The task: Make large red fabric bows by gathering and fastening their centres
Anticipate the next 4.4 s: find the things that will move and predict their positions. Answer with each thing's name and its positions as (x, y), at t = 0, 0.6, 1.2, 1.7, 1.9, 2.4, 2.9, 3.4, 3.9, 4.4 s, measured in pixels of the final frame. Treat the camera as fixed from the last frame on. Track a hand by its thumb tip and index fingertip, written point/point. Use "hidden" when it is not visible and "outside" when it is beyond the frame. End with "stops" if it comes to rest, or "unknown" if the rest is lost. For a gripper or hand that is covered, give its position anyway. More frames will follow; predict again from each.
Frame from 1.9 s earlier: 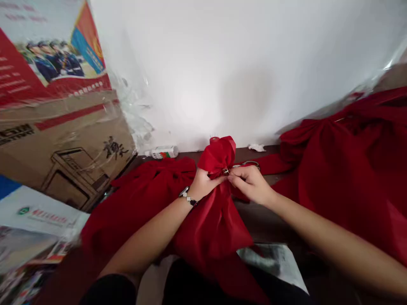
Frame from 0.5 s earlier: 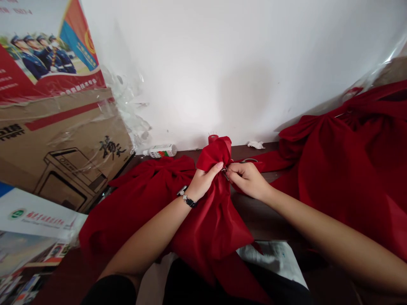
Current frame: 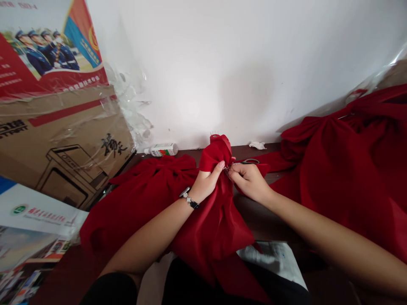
left hand: (223, 162)/(225, 156) (223, 162)/(224, 154) (223, 161)/(222, 153) (222, 162)/(222, 153) (222, 162)/(221, 153) (222, 162)/(220, 152) (222, 161)/(222, 152) (219, 159)/(219, 149) (223, 160)/(224, 151) (224, 163)/(226, 157)

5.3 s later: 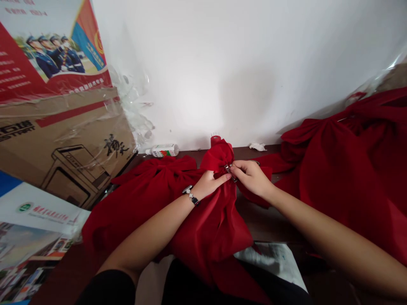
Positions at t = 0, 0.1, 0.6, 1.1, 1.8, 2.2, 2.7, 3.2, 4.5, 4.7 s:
left hand: (231, 175)/(232, 166) (231, 174)/(231, 166) (228, 172)/(227, 164) (229, 174)/(224, 161) (231, 176)/(223, 164) (230, 177)/(223, 166) (231, 177)/(223, 170) (231, 177)/(224, 167) stops
right hand: (232, 168)/(238, 178) (232, 167)/(238, 177) (229, 171)/(234, 177) (229, 172)/(236, 179) (232, 176)/(239, 183) (233, 176)/(240, 183) (234, 177)/(239, 184) (234, 176)/(238, 182) (231, 173)/(237, 181) (231, 173)/(237, 181)

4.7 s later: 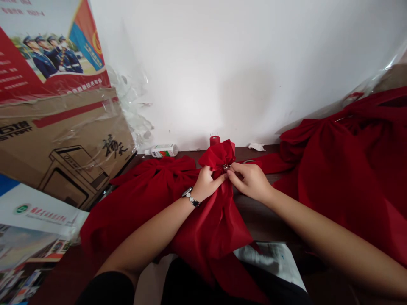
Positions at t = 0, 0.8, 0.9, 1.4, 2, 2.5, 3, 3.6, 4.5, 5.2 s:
right hand: (230, 173)/(236, 181) (232, 176)/(239, 184) (232, 176)/(238, 184) (232, 176)/(239, 185) (232, 176)/(239, 185) (232, 176)/(240, 184) (231, 175)/(239, 183) (227, 174)/(231, 171) (231, 168)/(230, 165) (237, 166)/(235, 165)

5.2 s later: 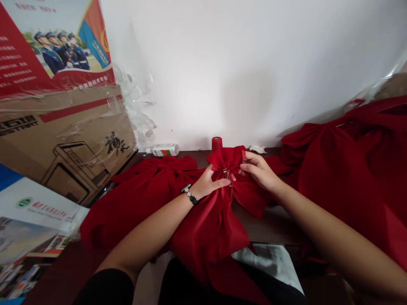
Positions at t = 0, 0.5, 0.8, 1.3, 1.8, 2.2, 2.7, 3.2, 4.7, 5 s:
small metal clip: (227, 175) (227, 176) (228, 176) (230, 181) (232, 183) (231, 181) (229, 179) (229, 172) (226, 171) (225, 171)
left hand: (230, 181)/(230, 168) (229, 182)/(230, 165) (229, 183)/(228, 165) (231, 188)/(236, 169) (234, 189)/(239, 182) (236, 188)/(227, 161) (232, 181)/(227, 163) (231, 174)/(228, 162) (225, 177)/(226, 167) (219, 165)/(224, 165)
right hand: (239, 167)/(237, 166) (237, 166)/(236, 167) (237, 167)/(237, 169) (236, 174)/(241, 176) (235, 175)/(240, 179) (233, 172)/(242, 178) (234, 170)/(242, 178) (243, 156)/(244, 159) (232, 178)/(241, 185) (230, 178)/(239, 185)

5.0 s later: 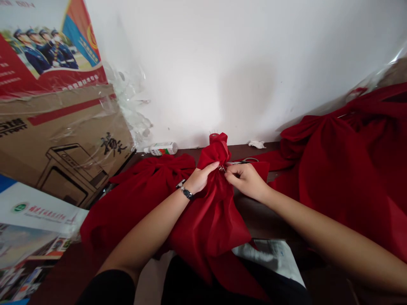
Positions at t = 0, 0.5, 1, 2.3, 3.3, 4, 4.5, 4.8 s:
small metal clip: (222, 169) (221, 169) (222, 169) (225, 173) (227, 176) (219, 168) stops
left hand: (216, 163)/(221, 162) (219, 161)/(226, 162) (220, 158)/(232, 162) (227, 174)/(231, 170) (239, 188)/(235, 184) (220, 162)/(220, 162) (219, 164)/(219, 166) (219, 162)/(219, 161)
right hand: (228, 175)/(237, 182) (227, 175)/(235, 182) (229, 176)/(238, 182) (228, 162)/(234, 161) (231, 162)/(232, 165) (227, 179)/(225, 175) (226, 180)/(225, 178) (229, 172)/(229, 174)

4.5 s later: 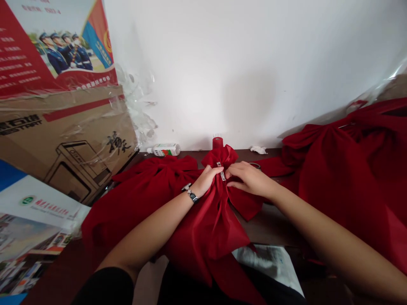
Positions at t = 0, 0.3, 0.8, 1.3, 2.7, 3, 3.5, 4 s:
left hand: (223, 167)/(222, 169) (223, 165)/(223, 164) (218, 165)/(222, 172) (230, 178)/(228, 174) (228, 170)/(224, 162) (231, 173)/(229, 169) (231, 179)/(224, 169) (231, 179)/(225, 170)
right hand: (228, 183)/(228, 182) (232, 175)/(232, 178) (229, 178)/(230, 182) (245, 159)/(243, 162) (399, 143)/(385, 144) (253, 161)/(251, 158) (228, 183)/(231, 184) (229, 184)/(233, 186)

